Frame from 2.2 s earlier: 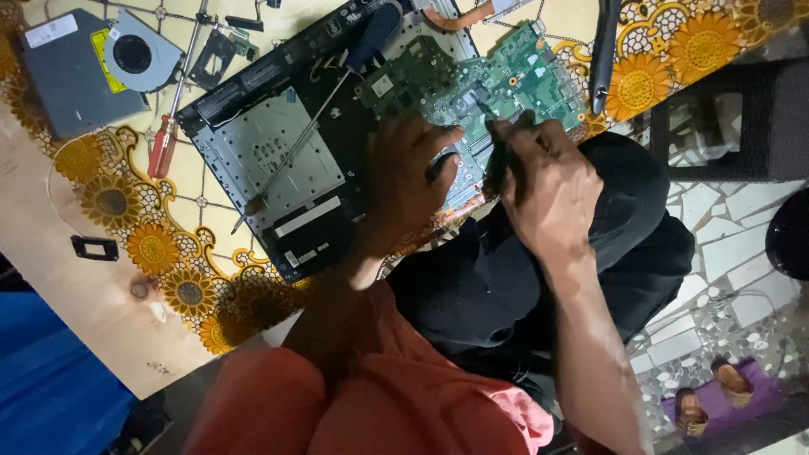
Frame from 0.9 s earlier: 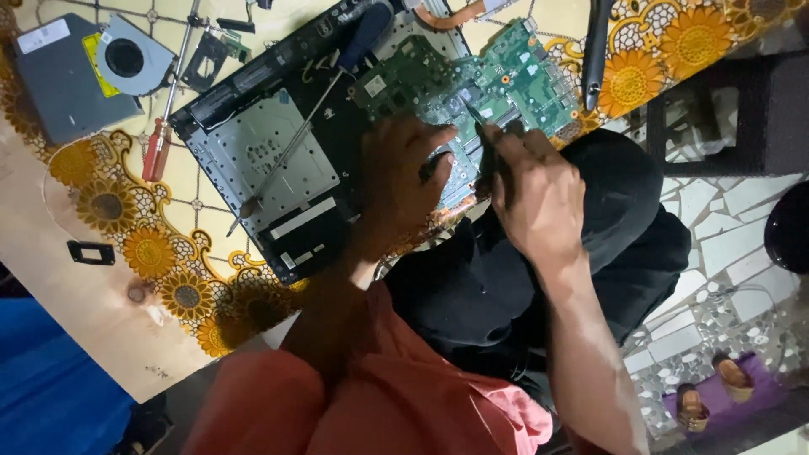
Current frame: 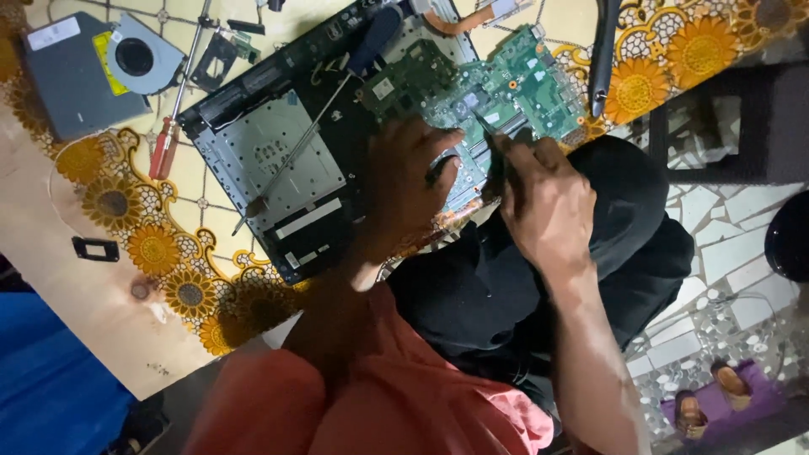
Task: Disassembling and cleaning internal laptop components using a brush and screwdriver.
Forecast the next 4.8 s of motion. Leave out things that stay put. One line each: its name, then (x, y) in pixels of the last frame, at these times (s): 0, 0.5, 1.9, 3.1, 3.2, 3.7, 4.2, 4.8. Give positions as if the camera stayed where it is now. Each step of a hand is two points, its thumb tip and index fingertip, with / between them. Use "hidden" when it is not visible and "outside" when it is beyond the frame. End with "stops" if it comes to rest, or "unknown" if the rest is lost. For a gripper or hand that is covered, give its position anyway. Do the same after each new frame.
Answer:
small thin green scraper card: (485, 125) (488, 120) (480, 120) outside outside outside outside outside
left hand: (454, 161)/(462, 132) (454, 162)/(461, 133) (456, 159)/(462, 130) (456, 160)/(457, 134) (467, 157)/(463, 138) (627, 123)/(631, 87) (600, 127)/(608, 91) (613, 137)/(606, 110)
right hand: (515, 172)/(502, 150) (513, 167)/(506, 149) (514, 158)/(497, 130) (644, 17)/(648, 11) (642, 15)/outside (667, 8)/outside (651, 19)/(650, 10) (684, 28)/(680, 0)

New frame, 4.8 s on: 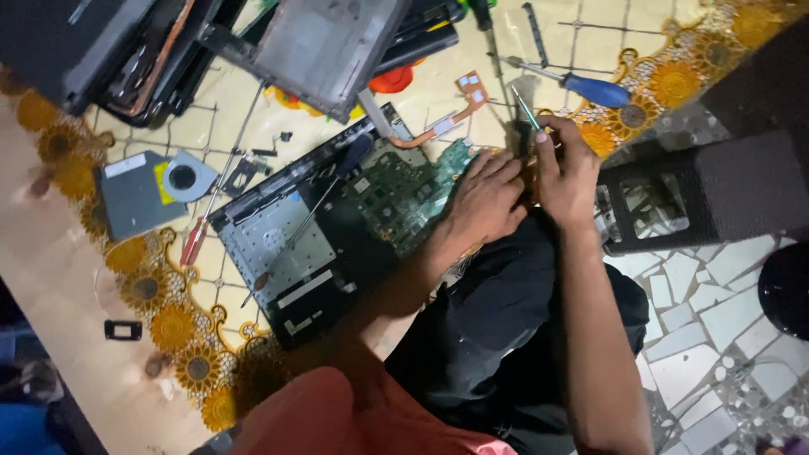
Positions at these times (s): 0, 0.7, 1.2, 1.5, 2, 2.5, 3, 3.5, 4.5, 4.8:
small thin green scraper card: (527, 111) (450, 175) (444, 172) (447, 173) (444, 177) (452, 172) stops
left hand: (529, 206)/(522, 188) (397, 245)/(388, 221) stops
right hand: (546, 133)/(539, 118) (446, 174)/(476, 170) (447, 172)/(470, 166) (442, 170)/(472, 165) (439, 177)/(471, 172) (447, 174)/(475, 161) (442, 173)/(472, 163) (445, 173)/(473, 166) (445, 177)/(469, 173) (441, 176)/(468, 172)

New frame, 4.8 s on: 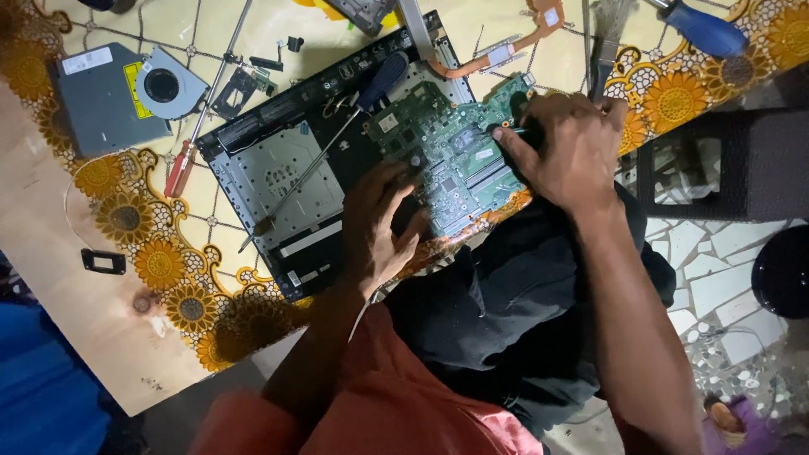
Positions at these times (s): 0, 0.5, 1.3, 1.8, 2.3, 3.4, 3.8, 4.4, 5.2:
small thin green scraper card: (506, 129) (507, 133) (497, 130) (490, 132) (489, 133) (648, 70) (631, 72) (625, 75) (590, 94)
left hand: (430, 206)/(419, 183) (429, 208)/(423, 179) (427, 208)/(419, 184) (430, 202)/(417, 179) (427, 205)/(417, 181) (443, 205)/(436, 187) (592, 181)/(593, 157) (583, 179)/(583, 156) (569, 229)/(576, 195)
right hand: (494, 127)/(527, 126) (499, 135)/(531, 132) (486, 130)/(532, 136) (481, 135)/(516, 132) (482, 137)/(515, 133) (659, 83)/(652, 86) (625, 91)/(634, 82) (623, 91)/(631, 92) (604, 100)/(594, 97)

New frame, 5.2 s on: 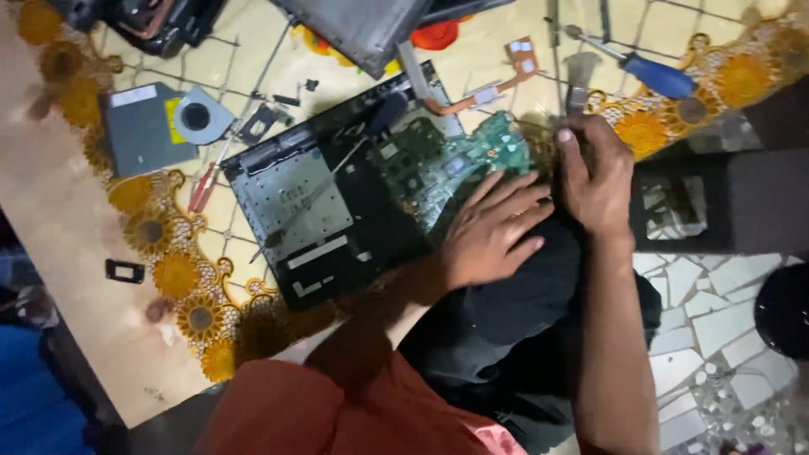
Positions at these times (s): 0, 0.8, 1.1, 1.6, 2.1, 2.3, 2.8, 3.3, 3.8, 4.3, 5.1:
small thin green scraper card: (556, 124) (484, 166) (482, 166) (483, 167) (483, 168) (479, 165) (476, 168) (475, 169) stops
left hand: (547, 240)/(551, 210) (457, 238)/(438, 206) (456, 237)/(436, 204) (458, 238)/(437, 207) stops
right hand: (567, 128)/(559, 126) (500, 171)/(505, 177) (499, 173)/(503, 178) (498, 176)/(503, 177) (498, 182)/(501, 186) (495, 174)/(497, 180) (492, 176)/(492, 181) (492, 178)/(494, 182) (486, 179)/(488, 186) (489, 180)/(487, 184) (494, 181)/(492, 185)

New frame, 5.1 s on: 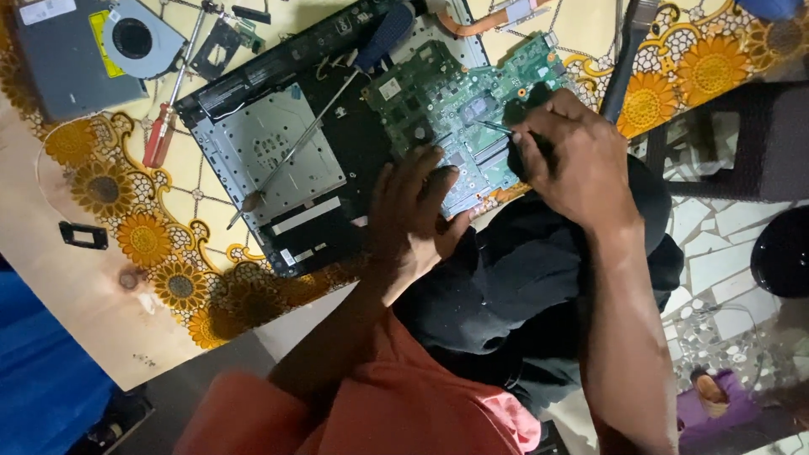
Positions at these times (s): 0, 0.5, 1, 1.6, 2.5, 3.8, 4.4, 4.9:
right hand: (524, 135)/(521, 140) (537, 132)/(530, 132) (528, 135)/(526, 128) (530, 136)/(526, 136) (527, 129)/(528, 124) (518, 122)/(533, 125) (520, 126)/(524, 128) (521, 128)/(520, 125)

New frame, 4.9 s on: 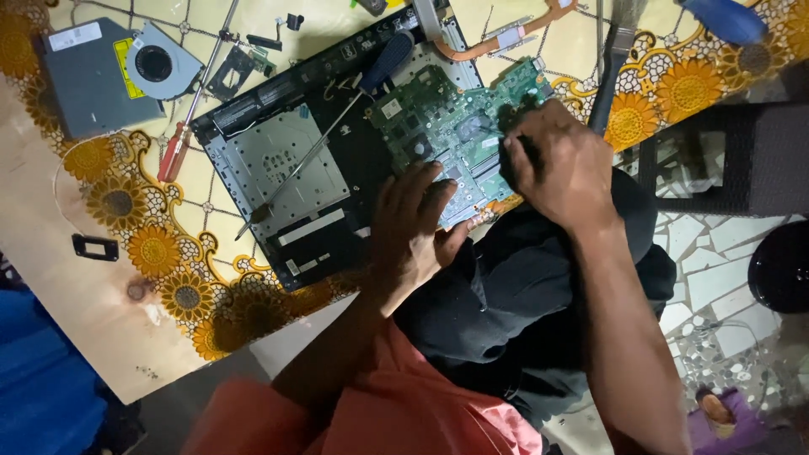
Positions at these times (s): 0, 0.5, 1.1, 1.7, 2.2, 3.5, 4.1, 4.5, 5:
small thin green scraper card: (496, 135) (499, 136) (506, 131) (495, 136) (505, 132) (521, 104) (652, 47) (628, 82) (649, 76)
right hand: (514, 142)/(513, 141) (517, 142)/(519, 138) (530, 139)/(532, 134) (513, 146)/(516, 143) (526, 142)/(531, 136) (542, 121)/(545, 115) (660, 73)/(660, 55) (643, 113)/(639, 84) (648, 97)/(653, 72)

